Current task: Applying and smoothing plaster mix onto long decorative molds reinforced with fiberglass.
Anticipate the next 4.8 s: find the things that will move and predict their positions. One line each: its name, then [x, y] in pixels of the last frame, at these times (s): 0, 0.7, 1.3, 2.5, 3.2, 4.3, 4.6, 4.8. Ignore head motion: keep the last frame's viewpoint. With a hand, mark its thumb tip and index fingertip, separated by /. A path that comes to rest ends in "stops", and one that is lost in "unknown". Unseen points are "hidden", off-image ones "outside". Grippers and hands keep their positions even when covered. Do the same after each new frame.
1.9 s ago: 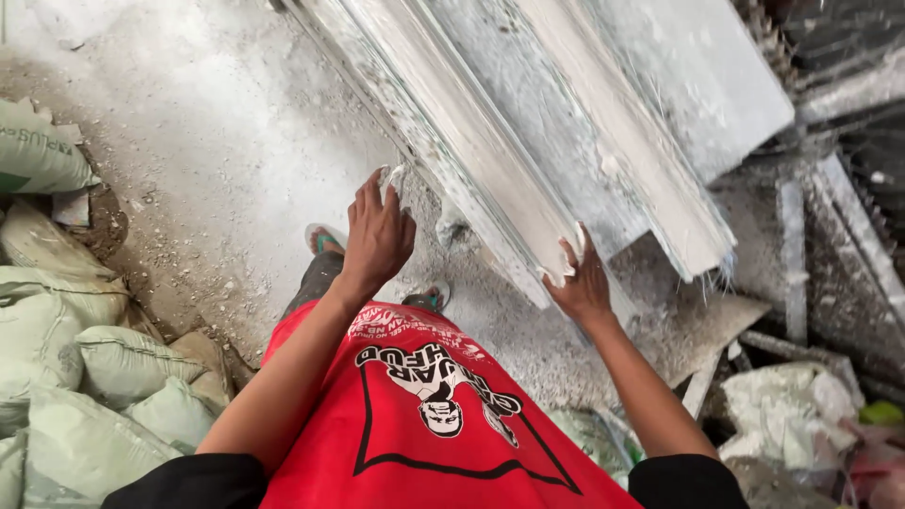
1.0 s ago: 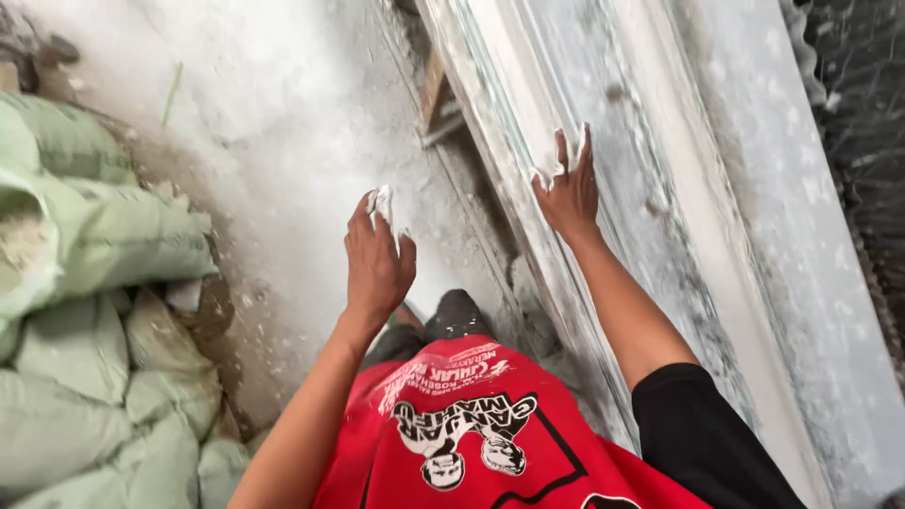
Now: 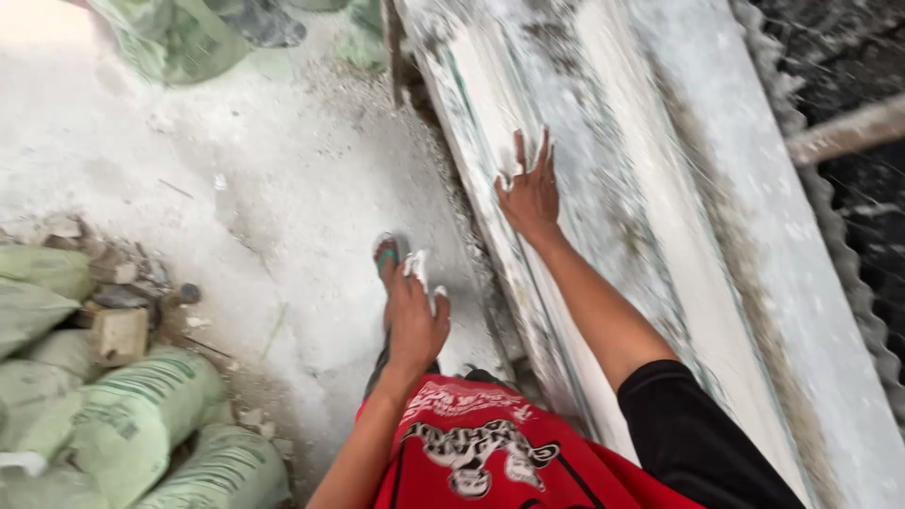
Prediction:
left hand: [439, 293]/[417, 267] [336, 116]/[310, 92] [386, 105]/[368, 76] [585, 22]/[603, 25] [578, 11]/[580, 22] outside/[597, 14] [598, 29]/[609, 58] [609, 66]/[620, 96]
right hand: [495, 178]/[521, 127] outside [529, 89]/[522, 110] [593, 221]/[589, 223] [569, 240]/[563, 245] [596, 181]/[594, 189] stops

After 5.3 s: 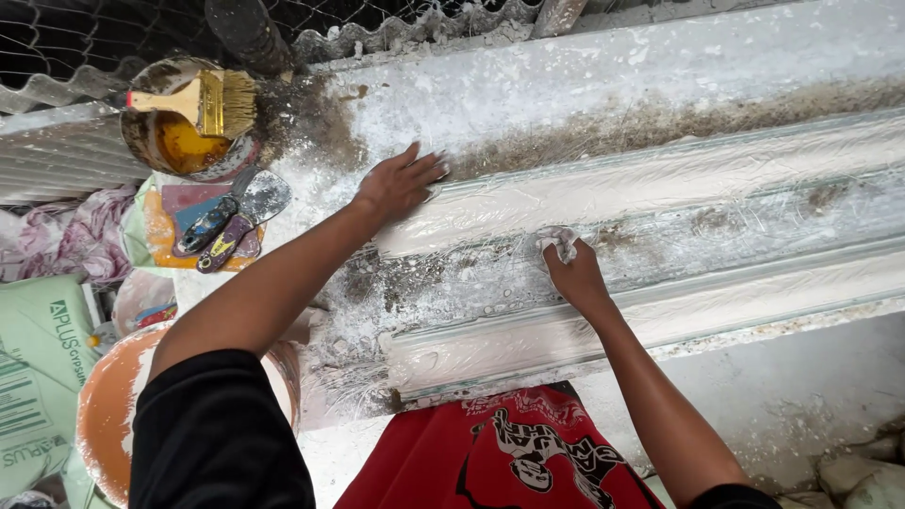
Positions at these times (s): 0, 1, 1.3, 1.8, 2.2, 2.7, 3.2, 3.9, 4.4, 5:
left hand: [404, 202]/[435, 192] [559, 183]/[573, 174] [607, 157]/[620, 139] [478, 189]/[476, 175] [416, 195]/[450, 185] [513, 188]/[534, 178] [622, 160]/[606, 157] [576, 179]/[601, 169] [673, 140]/[707, 134] [677, 155]/[695, 142]
right hand: [546, 247]/[548, 247] [662, 234]/[659, 228] [702, 205]/[705, 193] [573, 199]/[567, 169] [538, 214]/[550, 176] [573, 206]/[591, 176] [659, 158]/[672, 130] [678, 183]/[713, 156] [714, 196]/[752, 170] [754, 203]/[787, 172]

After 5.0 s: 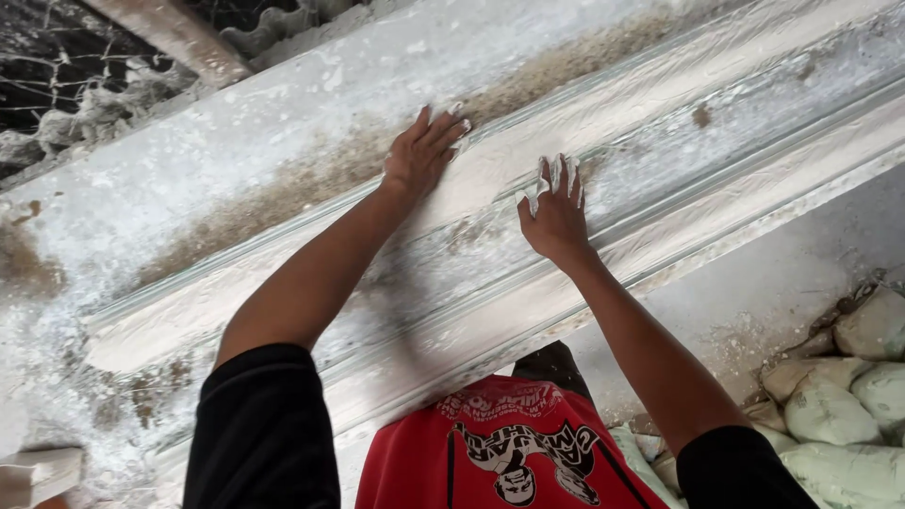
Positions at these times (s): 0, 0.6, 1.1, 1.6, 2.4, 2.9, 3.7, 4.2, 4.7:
left hand: [442, 164]/[461, 143] [551, 70]/[570, 46] [576, 92]/[589, 77] [612, 68]/[607, 42] [533, 160]/[526, 145] [447, 170]/[474, 150] [586, 106]/[615, 76] [540, 124]/[547, 106] [555, 119]/[572, 96]
right hand: [522, 200]/[547, 158] [723, 159]/[745, 122] [783, 123]/[799, 84] [793, 93]/[783, 87] outside/[681, 17] [598, 103]/[587, 78] [666, 108]/[688, 69] [600, 120]/[607, 80] [675, 101]/[700, 64]

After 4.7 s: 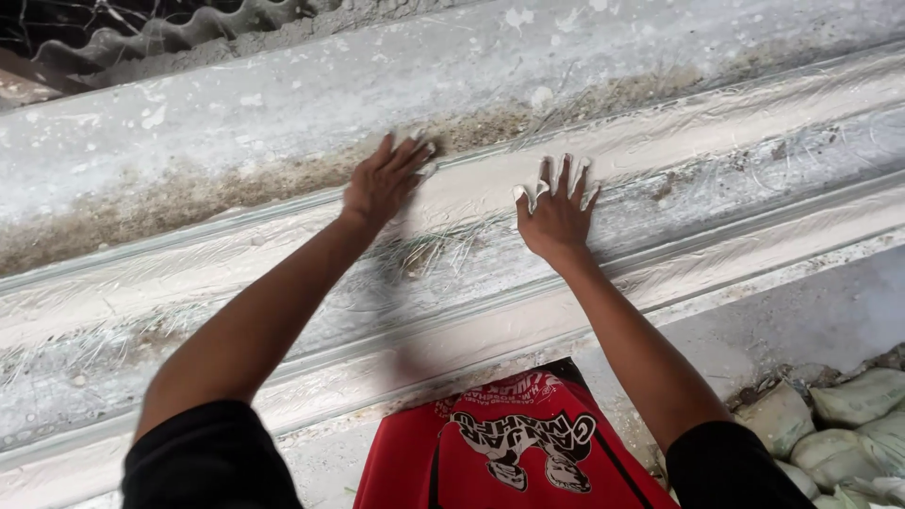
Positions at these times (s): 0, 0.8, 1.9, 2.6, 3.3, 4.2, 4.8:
left hand: [403, 189]/[426, 169] [625, 129]/[649, 101] [735, 113]/[756, 90] [875, 79]/[871, 59] [732, 117]/[741, 98] [846, 81]/[866, 61] outside
right hand: [522, 195]/[554, 162] [660, 161]/[678, 147] [813, 150]/[842, 113] outside outside/[904, 74] outside outside

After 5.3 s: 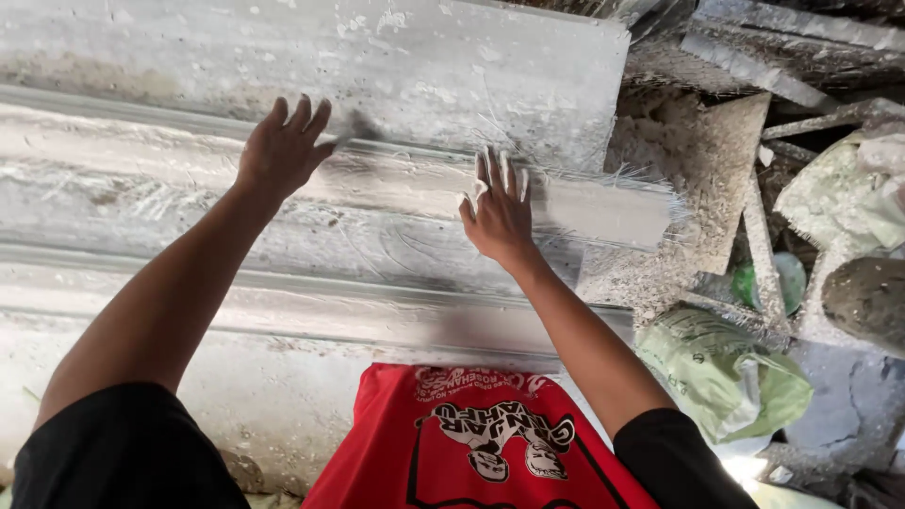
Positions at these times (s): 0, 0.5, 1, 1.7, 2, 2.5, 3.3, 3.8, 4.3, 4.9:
tuft of white fiberglass strands: [676, 209] [676, 209] [676, 209] [676, 209] [676, 209] [676, 209] [676, 209] [674, 180] [673, 155] [634, 172]
left hand: [310, 151]/[334, 134] [417, 161]/[456, 162] [492, 185]/[494, 173] [443, 164]/[474, 158] [578, 182]/[608, 179] [504, 168]/[525, 166] [545, 281]/[546, 255] [484, 370]/[480, 341] [518, 348]/[514, 316] [631, 242]/[649, 193]
right hand: [466, 201]/[485, 162] [505, 214]/[544, 182] [529, 200]/[569, 179] [580, 222]/[617, 215] [604, 240]/[649, 221] [680, 259]/[712, 249] [575, 218]/[585, 175] [620, 193]/[635, 185] [686, 125]/[699, 122] [632, 150]/[621, 154]

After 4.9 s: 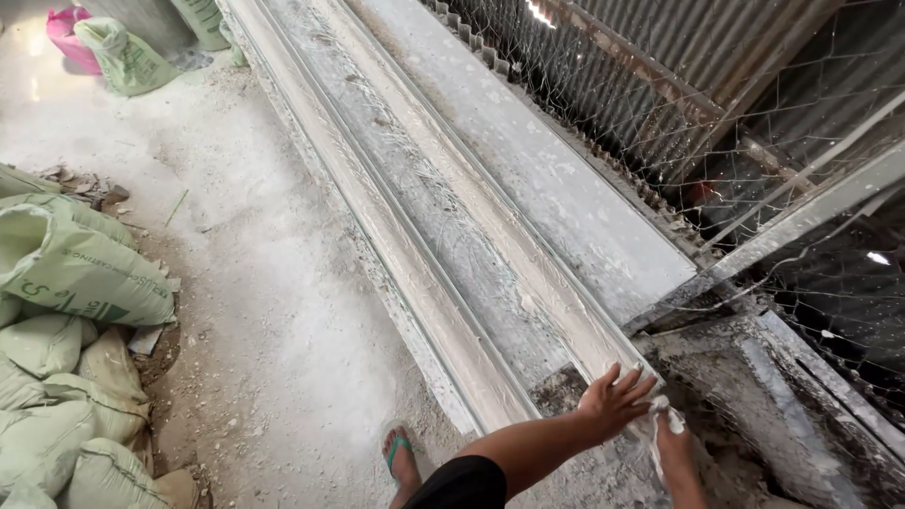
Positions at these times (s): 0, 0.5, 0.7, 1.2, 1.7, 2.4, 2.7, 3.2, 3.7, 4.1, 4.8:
tuft of white fiberglass strands: [655, 421] [675, 448] [666, 434] [626, 386] [643, 390] hidden hidden hidden hidden hidden hidden
left hand: [612, 435]/[652, 409] [637, 442]/[652, 435] [652, 416]/[656, 404] [620, 384]/[623, 376] [632, 400]/[640, 378] [628, 419]/[638, 392] [624, 414]/[635, 388] [609, 409]/[616, 390] [609, 434]/[623, 431] [599, 421]/[613, 429] [586, 396]/[580, 385]
right hand: [664, 408]/[654, 409] [693, 457]/[704, 445] [694, 455]/[710, 441] [626, 413]/[635, 403] [626, 411]/[645, 400] [645, 407]/[644, 404] [650, 414]/[662, 406] [642, 417]/[649, 414] [642, 415]/[649, 412] [634, 415]/[670, 435] [626, 423]/[644, 400]

